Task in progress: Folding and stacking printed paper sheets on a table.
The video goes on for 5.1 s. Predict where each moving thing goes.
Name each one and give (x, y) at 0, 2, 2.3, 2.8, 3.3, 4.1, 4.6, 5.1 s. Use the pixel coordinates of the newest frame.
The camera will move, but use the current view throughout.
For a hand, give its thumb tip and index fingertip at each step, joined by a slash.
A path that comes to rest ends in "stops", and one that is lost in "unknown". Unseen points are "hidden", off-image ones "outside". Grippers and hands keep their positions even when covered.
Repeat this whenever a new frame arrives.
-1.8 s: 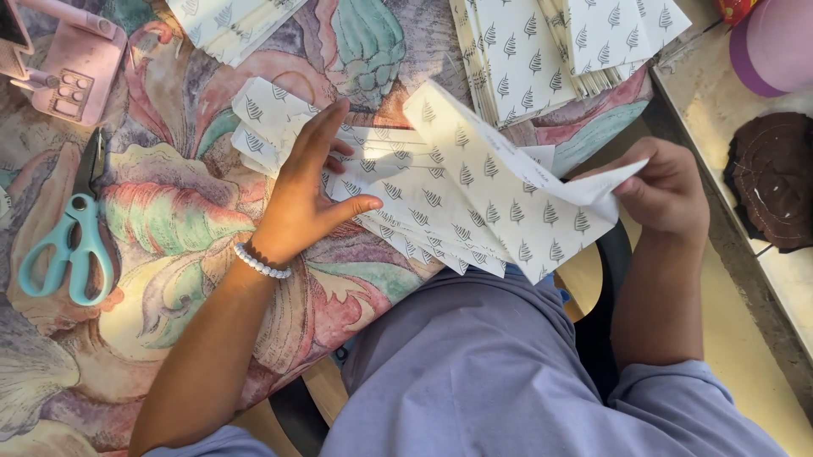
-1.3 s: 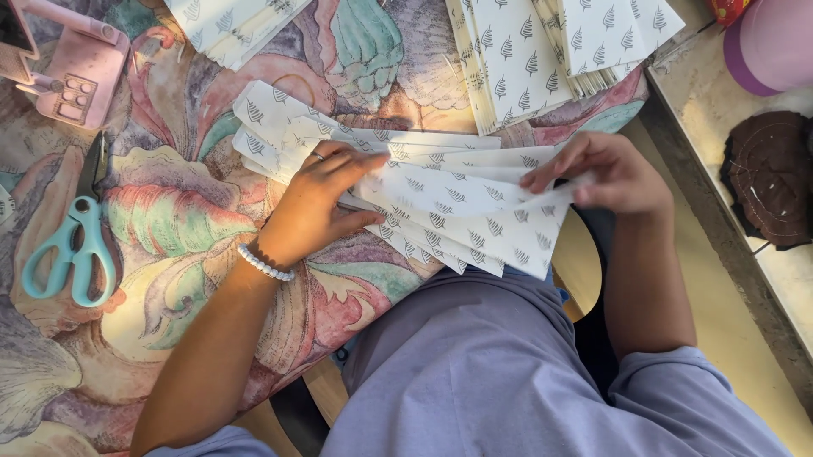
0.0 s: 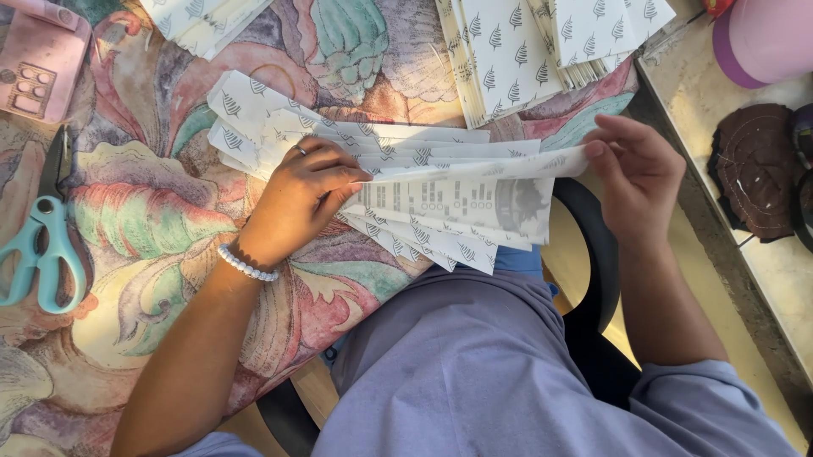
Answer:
fern-printed paper sheet: (470, 190) (603, 211) (556, 213) (485, 217) (497, 209) (454, 190) (454, 190) hidden
fern-printed paper sheet: (508, 46) (508, 46) (508, 46) (508, 46) (508, 46) (500, 27) (487, 145) (482, 197)
left hand: (360, 183)/(367, 178) (368, 215)/(371, 197) (370, 209)/(376, 200) (359, 190)/(366, 125) (369, 215)/(378, 192) (361, 201)/(390, 195) (370, 185)/(353, 111) (382, 201)/(374, 131)
right hand: (579, 163)/(598, 116) (695, 184)/(648, 176) unknown

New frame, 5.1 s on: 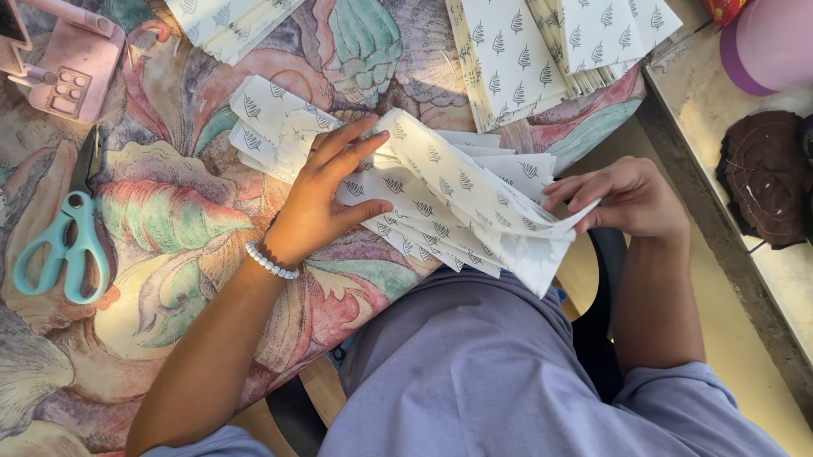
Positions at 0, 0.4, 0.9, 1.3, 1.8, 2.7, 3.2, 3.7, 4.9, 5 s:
fern-printed paper sheet: (489, 201) (499, 226) (490, 184) (471, 204) (483, 190) (496, 198) (673, 226) (510, 201) (470, 260) (470, 260)
fern-printed paper sheet: (514, 51) (514, 51) (514, 51) (514, 51) (514, 51) (514, 51) (514, 51) (514, 51) (539, 99) (614, 121)
left hand: (392, 206)/(385, 138) (393, 232)/(390, 154) (385, 228)/(388, 163) (373, 187)/(369, 154) (368, 177)/(375, 169) (383, 221)/(384, 154) (394, 219)/(393, 204) (385, 229)/(381, 174) (396, 216)/(399, 184) (394, 208)/(395, 166)
right hand: (580, 232)/(571, 213) (598, 167)/(588, 154) (592, 119)/(596, 90) (592, 231)/(610, 97) (567, 167)/(587, 151) (585, 167)/(591, 153) (739, 202)/(711, 184) (595, 208)/(586, 199) (622, 130)/(641, 115) (711, 145)/(745, 110)

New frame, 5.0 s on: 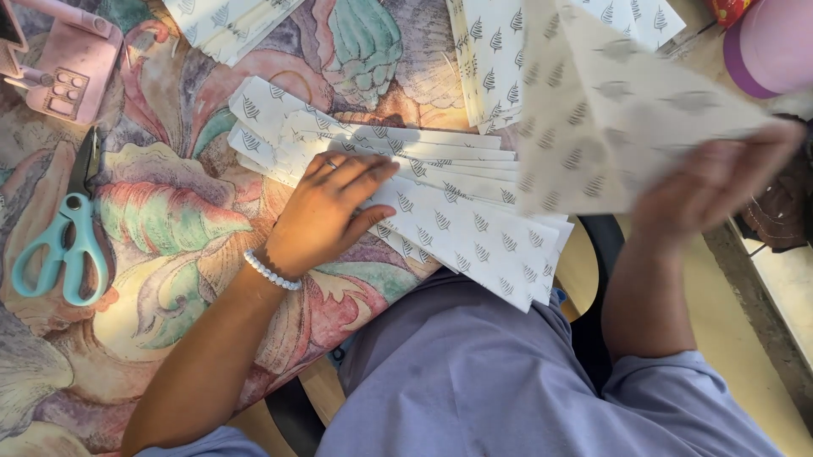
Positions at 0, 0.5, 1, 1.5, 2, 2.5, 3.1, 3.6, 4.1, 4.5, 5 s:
fern-printed paper sheet: (616, 121) (532, 192) (487, 186) (476, 193) (465, 200) (472, 191) (482, 192) (510, 183) (669, 208) (548, 198) (531, 214)
left hand: (394, 209)/(394, 166) (390, 204)/(356, 115) (396, 237)/(401, 153) (397, 232)/(408, 168) (389, 195)/(393, 187) (383, 197)/(358, 130) (374, 183)/(362, 165) (379, 194)/(379, 179) (401, 258)/(394, 214) (385, 229)/(374, 219) (375, 219)/(405, 195)
right hand: (714, 146)/(750, 110) (657, 139)/(651, 132) (596, 127)/(593, 123) (506, 240)/(496, 228) (523, 174)/(531, 158) (538, 172)/(578, 104) (559, 159)/(576, 139) (595, 146)/(612, 134) (795, 174)/(789, 169) (627, 162)/(624, 154) (601, 188)/(597, 174)

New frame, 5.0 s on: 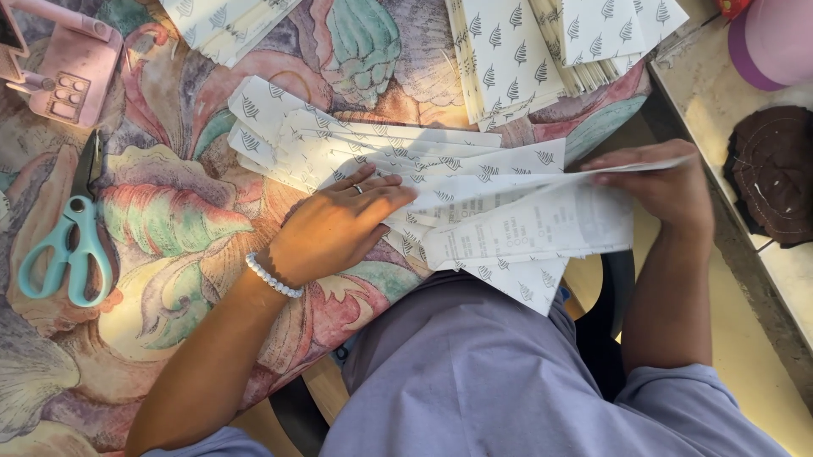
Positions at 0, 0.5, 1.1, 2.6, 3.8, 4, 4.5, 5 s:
fern-printed paper sheet: (533, 213) (642, 207) (500, 222) hidden hidden hidden hidden hidden
stack of folded fern-printed papers: (400, 165) (400, 165) (400, 165) (319, 45) (337, 67) (320, 80) (314, 97) (318, 111)
left hand: (376, 220)/(406, 195) (393, 230)/(400, 208) (402, 224)/(398, 204) (375, 194)/(155, 61) (370, 153)/(239, 75) (365, 146)/(225, 71) (356, 156)/(284, 123) (368, 174)/(313, 151)
right hand: (604, 186)/(600, 172) (729, 199)/(709, 165) (583, 260)/(536, 211) (361, 122)/(366, 72) (366, 142)/(343, 78) (372, 136)/(343, 93) (399, 137)/(364, 37) (377, 152)/(360, 106)

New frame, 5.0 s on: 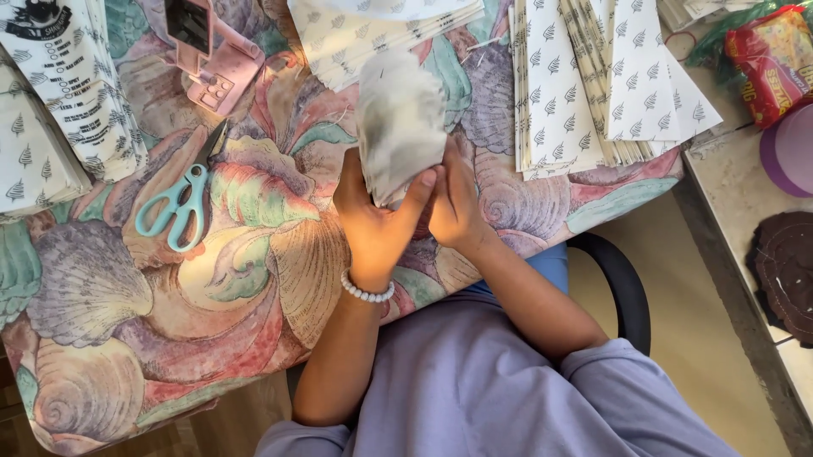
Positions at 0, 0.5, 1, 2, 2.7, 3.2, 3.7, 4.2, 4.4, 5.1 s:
stack of folded fern-printed papers: (401, 127) (378, 180) (389, 223) (384, 223) (391, 223) (394, 222) (389, 228) stops
left hand: (430, 181)/(391, 155) (407, 202)/(394, 189) (397, 227)/(383, 227) (389, 238)/(375, 233) (398, 237)/(385, 228) (399, 234)/(384, 229) (394, 240)/(382, 236) (394, 238)/(381, 232) stops
right hand: (435, 171)/(431, 132) (428, 198)/(417, 164) (449, 202)/(449, 203) (443, 200)/(454, 164) (434, 220)/(444, 169) (433, 230)/(441, 186) (448, 225)/(447, 195) (434, 232)/(436, 192) (447, 223)/(455, 181) (448, 220)/(461, 168)

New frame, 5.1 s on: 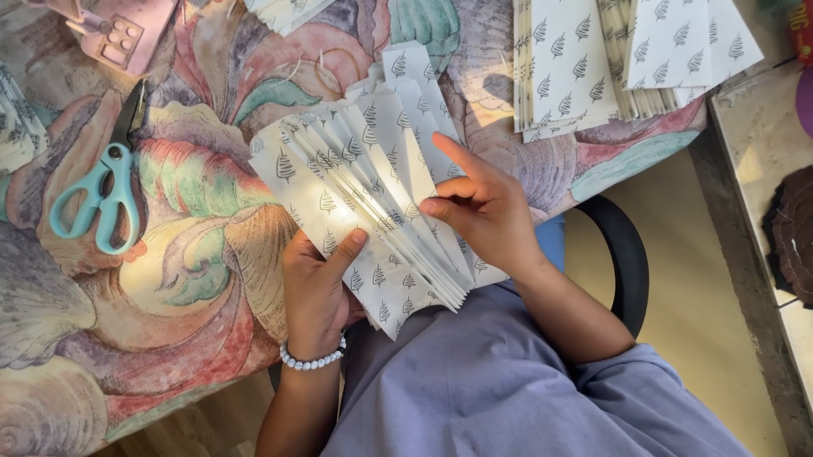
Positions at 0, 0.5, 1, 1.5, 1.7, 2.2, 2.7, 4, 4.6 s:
right hand: (433, 206)/(447, 142) (432, 178)/(473, 113) (411, 218)/(420, 162) (435, 168)/(464, 113) (422, 196)/(430, 147) (419, 213)/(421, 159) (412, 208)/(414, 163) (440, 173)/(461, 134) (442, 165)/(470, 110)

